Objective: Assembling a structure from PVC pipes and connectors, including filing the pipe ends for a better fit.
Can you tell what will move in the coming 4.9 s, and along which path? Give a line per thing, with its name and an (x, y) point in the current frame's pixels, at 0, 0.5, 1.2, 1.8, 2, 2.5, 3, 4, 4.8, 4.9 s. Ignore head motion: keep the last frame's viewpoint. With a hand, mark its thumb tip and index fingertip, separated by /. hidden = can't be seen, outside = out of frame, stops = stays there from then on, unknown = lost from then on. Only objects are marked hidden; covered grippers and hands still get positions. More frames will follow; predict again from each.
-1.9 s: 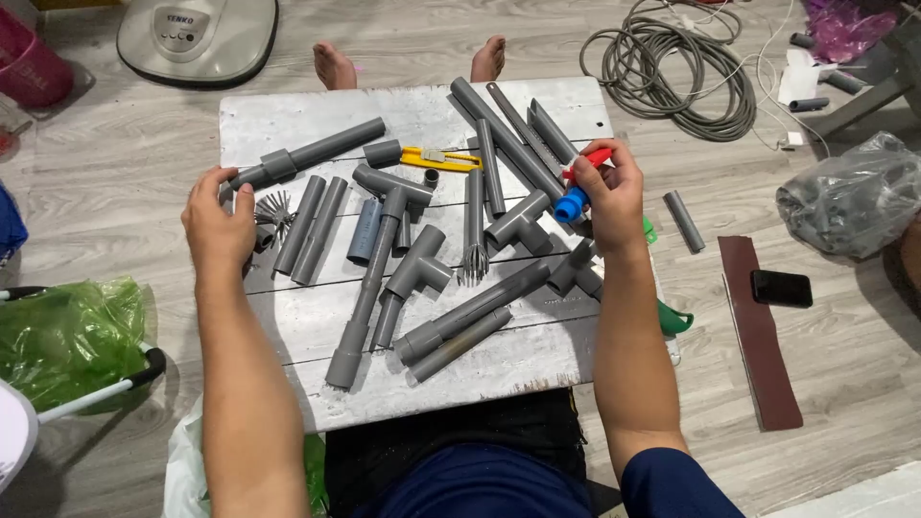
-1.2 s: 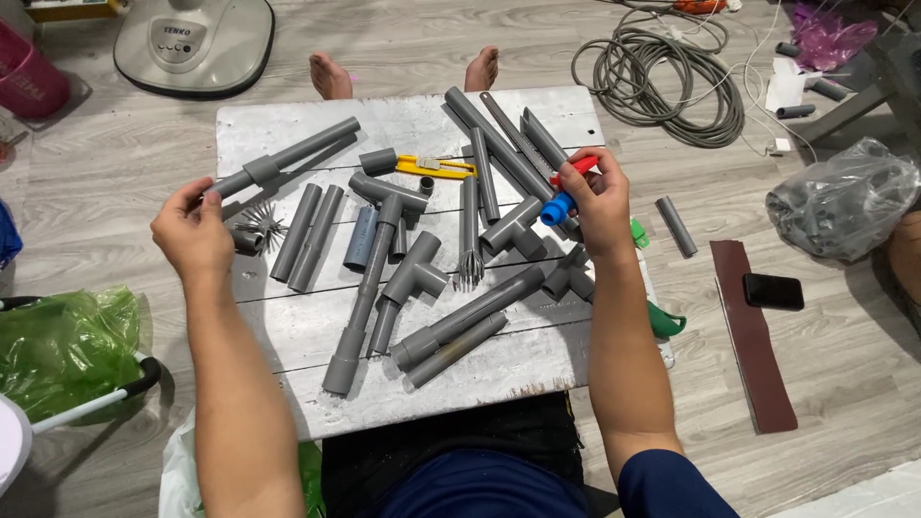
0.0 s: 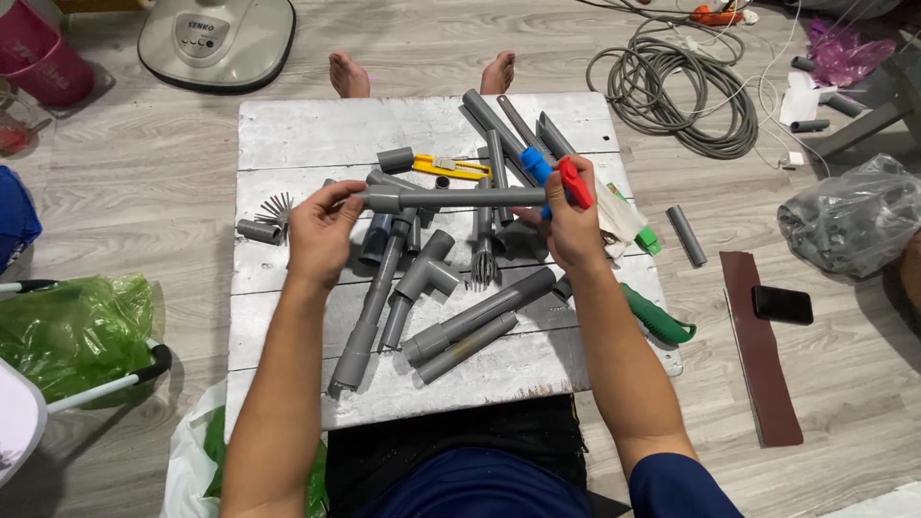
blue tap with red handle: (553, 176) (561, 172) (578, 163) (608, 160) (613, 160) (618, 158) (616, 162) (577, 168) (565, 193) (566, 197)
long plain gray pipe: (463, 197) (462, 193) (464, 186) (497, 175) (503, 172) (509, 168) (505, 171) (469, 197) (417, 194) (419, 196)
gray reducer coupling: (374, 197) (385, 196) (365, 191) (372, 203) (333, 189) (259, 175) (274, 186) (286, 193) stops
left hand: (360, 195)/(362, 182) (360, 193)/(364, 181) (351, 193)/(349, 174) (383, 220)/(370, 173) (352, 193)/(323, 155) (272, 180)/(254, 150) (291, 190)/(279, 165) (397, 219)/(393, 190) (327, 197)/(332, 179) (327, 198)/(332, 181)
right hand: (559, 169)/(564, 164) (543, 182)/(570, 164) (564, 171)/(588, 158) (599, 163)/(601, 151) (604, 163)/(602, 155) (608, 160)/(616, 151) (606, 164)/(623, 156) (569, 177)/(580, 168) (543, 213)/(554, 188) (535, 216)/(547, 188)

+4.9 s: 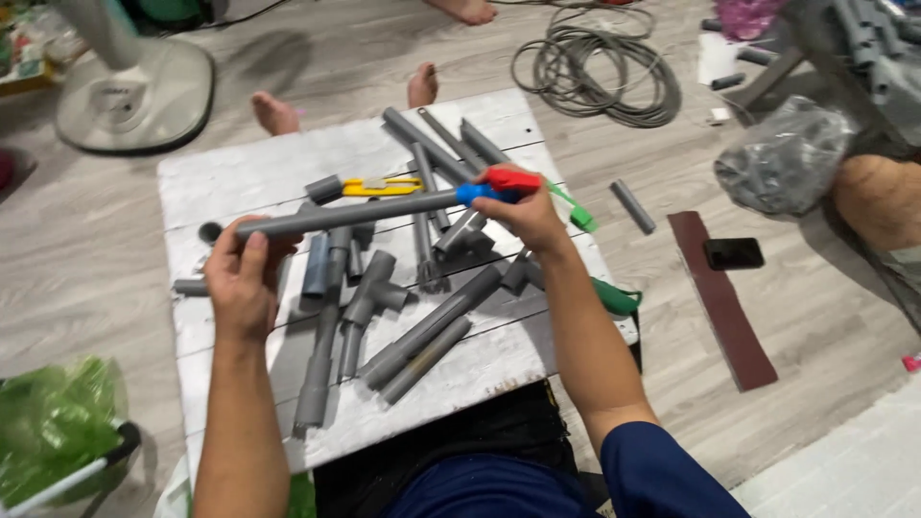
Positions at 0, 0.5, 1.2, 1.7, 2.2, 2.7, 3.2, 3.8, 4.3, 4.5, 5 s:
blue tap with red handle: (492, 189) (458, 212) (404, 287) (435, 230) (488, 261) (421, 264) (419, 262) (435, 221) (406, 251) (405, 255) (406, 263)
long plain gray pipe: (350, 214) (321, 231) (278, 287) (259, 304) (303, 311) (301, 300) (294, 302) (174, 273) (263, 254) (270, 257) (262, 269)
left hand: (257, 234)/(260, 216) (245, 233)/(236, 236) (199, 253)/(207, 278) (217, 314)/(238, 301) (402, 297)/(379, 265) (386, 286)/(369, 264) (384, 288)/(370, 265) (93, 295)/(119, 284) (176, 246)/(197, 245) (184, 247)/(204, 248) (219, 243)/(214, 258)
right hand: (466, 212)/(474, 184) (437, 235)/(438, 207) (380, 316)/(379, 288) (423, 251)/(432, 221) (485, 283)/(484, 249) (412, 279)/(409, 259) (406, 285)/(405, 264) (423, 237)/(424, 214) (394, 271)/(390, 240) (391, 277)/(386, 243) (388, 281)/(385, 251)

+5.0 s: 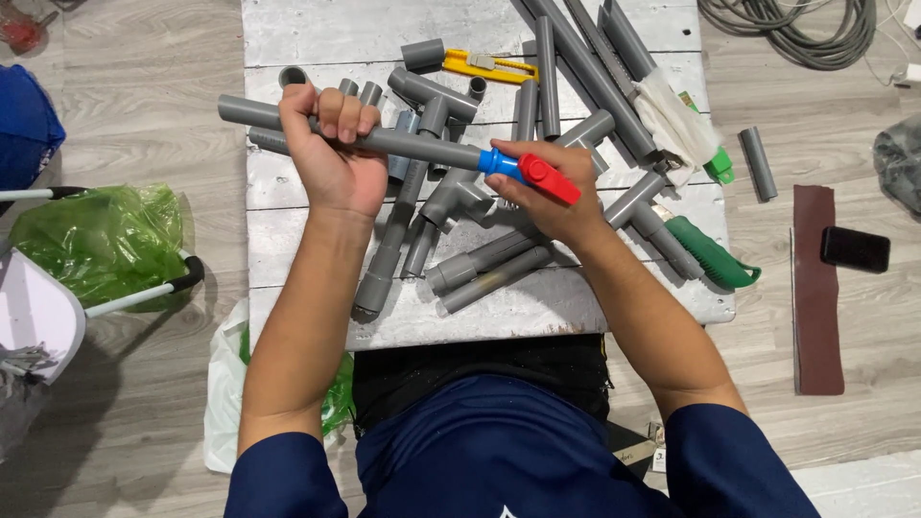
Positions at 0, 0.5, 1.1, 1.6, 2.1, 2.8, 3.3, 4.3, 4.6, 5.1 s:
blue tap with red handle: (522, 170) (511, 172) (560, 133) (562, 126) (552, 130) (535, 126) stops
long plain gray pipe: (351, 134) (331, 140) (284, 105) (356, 172) (370, 181) stops
slotted gray pipe with coupling: (509, 253) (509, 253) (509, 253) (509, 253) (509, 253) (509, 248) (514, 194) (635, 133) (653, 128) (645, 137)
gray pipe assembly with tee and coupling: (406, 201) (406, 201) (406, 201) (406, 201) (406, 201) (406, 201) (405, 211) (418, 206) (412, 211) (415, 218)
left hand: (307, 90)/(300, 108) (298, 92)/(287, 128) (254, 90)/(235, 57) (370, 152)/(353, 100) (373, 166)/(367, 126) (433, 150)/(414, 135) (429, 158)/(407, 136) (432, 159)/(429, 148) (424, 157)/(416, 126) (465, 230)/(485, 198)
right hand: (489, 183)/(494, 146) (490, 176)/(481, 162) (556, 154)/(553, 121) (565, 140)/(590, 89) (560, 130)/(576, 117) (496, 285)/(479, 255) (518, 216)/(507, 186) (687, 94)/(654, 98) (644, 116)/(646, 124) (650, 112)/(649, 126)

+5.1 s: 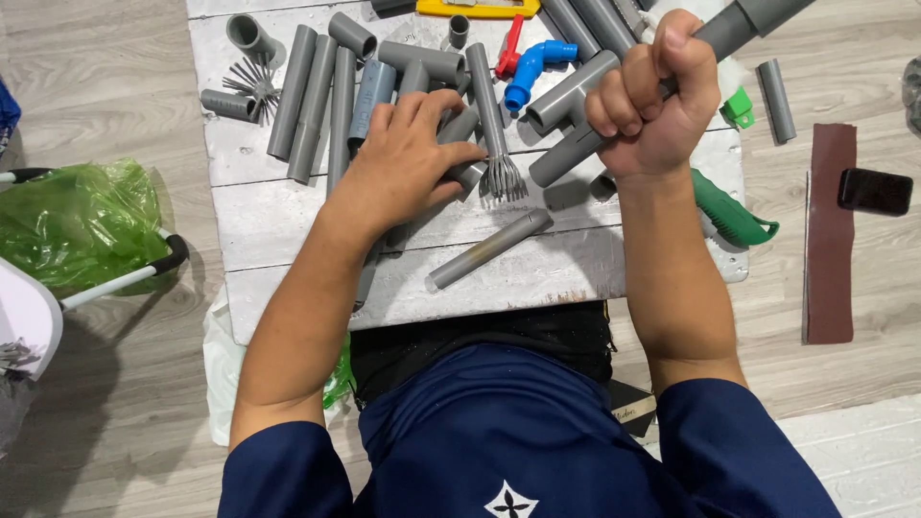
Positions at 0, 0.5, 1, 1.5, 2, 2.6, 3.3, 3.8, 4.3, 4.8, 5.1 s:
slotted gray pipe with coupling: (671, 76) (631, 78) (585, 116) (451, 129) (500, 67) (476, 100) (412, 175) (398, 141) (401, 18) outside outside
gray tee fitting: (452, 161) (464, 160) (468, 176) stops
left hand: (455, 188)/(477, 150) (469, 188)/(474, 150) (487, 202)/(500, 153) (426, 139)/(432, 79) (346, 68)/(358, 17) (447, 173)/(429, 61) (367, 144)/(355, 165) (277, 109)/(291, 118) (268, 31)/outside (215, 8)/outside (222, 10)/outside
right hand: (676, 39)/(674, 57) (668, 23)/(627, 44) (524, 162)/(531, 148) (491, 178)/(494, 138) (510, 115)/(523, 80) (509, 115)/(517, 77) (473, 206)/(468, 174) (472, 164)/(488, 127) (656, 9)/outside outside outside

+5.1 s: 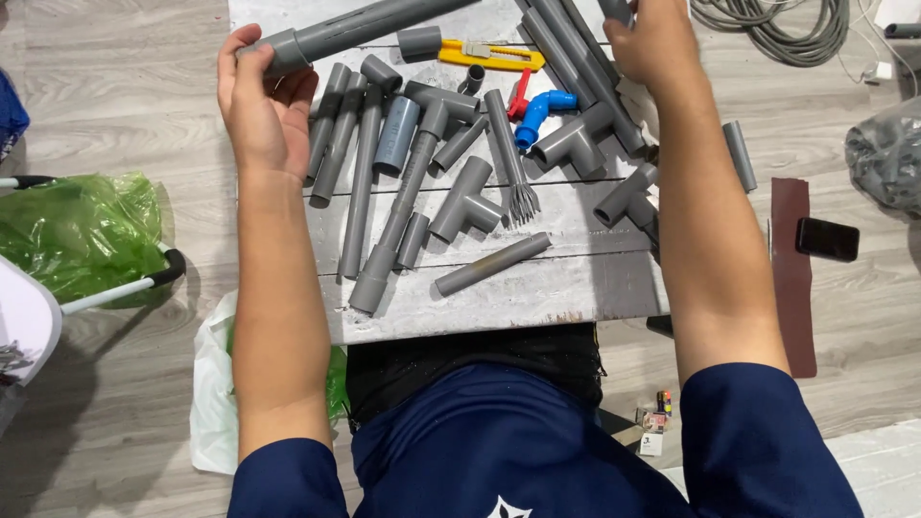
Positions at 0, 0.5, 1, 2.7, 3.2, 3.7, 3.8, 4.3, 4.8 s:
slotted gray pipe with coupling: (367, 24) (360, 102) (430, 234) (446, 258) stops
gray pipe with slanted tip: (617, 11) hidden hidden hidden (703, 104) (716, 99) (715, 100) (696, 103) (701, 115)
metal saw blade: (607, 87) (607, 87) (607, 87) (607, 87) (668, 151) (614, 95) (613, 95) (611, 101) (593, 71)
white cloth: (660, 125) (660, 125) (660, 125) hidden (674, 79) (687, 67) (688, 65) (669, 68) (668, 62)
left hand: (264, 56)/(255, 26) (269, 49)/(263, 7) (443, 150)/(448, 129) (548, 163)/(549, 151) (615, 117)/(612, 122) (601, 145)/(607, 134) (601, 145)/(605, 137) (605, 141)/(623, 143) (602, 87)/(614, 84)

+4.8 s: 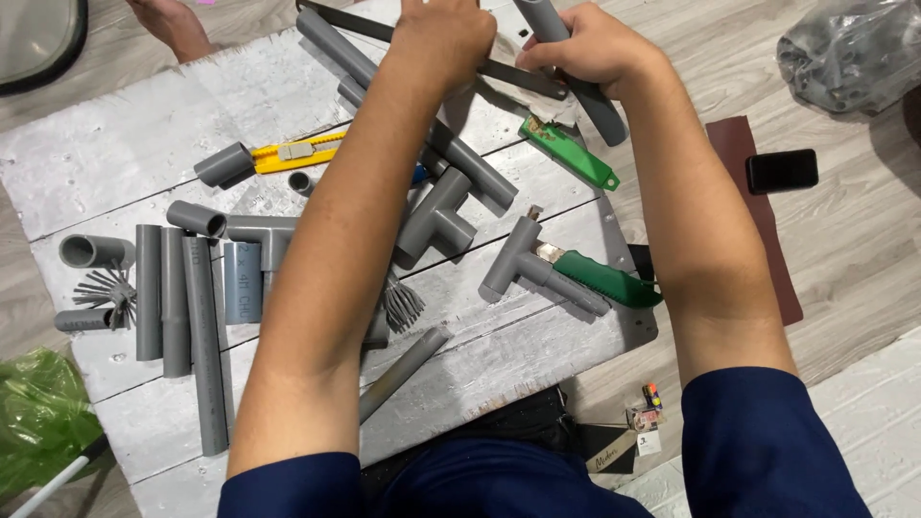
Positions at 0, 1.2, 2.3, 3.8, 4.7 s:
large gray tee fitting: (437, 217) (437, 217) (428, 163) (376, 217) (369, 266)
short blue-gray pipe: (242, 282) (242, 282) (242, 282) (237, 247) (266, 280)
gray pipe with slanted tip: (573, 69) (497, 95) (438, 192) stops
metal saw blade: (432, 49) (474, 73) hidden hidden hidden
left hand: (460, 54)/(474, 45) (256, 221)/(243, 201) (200, 230)/(163, 205) (209, 279)/(210, 235) (252, 292)/(253, 265)
right hand: (525, 67)/(527, 61) (492, 80)/(496, 48) (460, 158)/(446, 101) (389, 221)/(375, 171) (363, 294)/(353, 237)

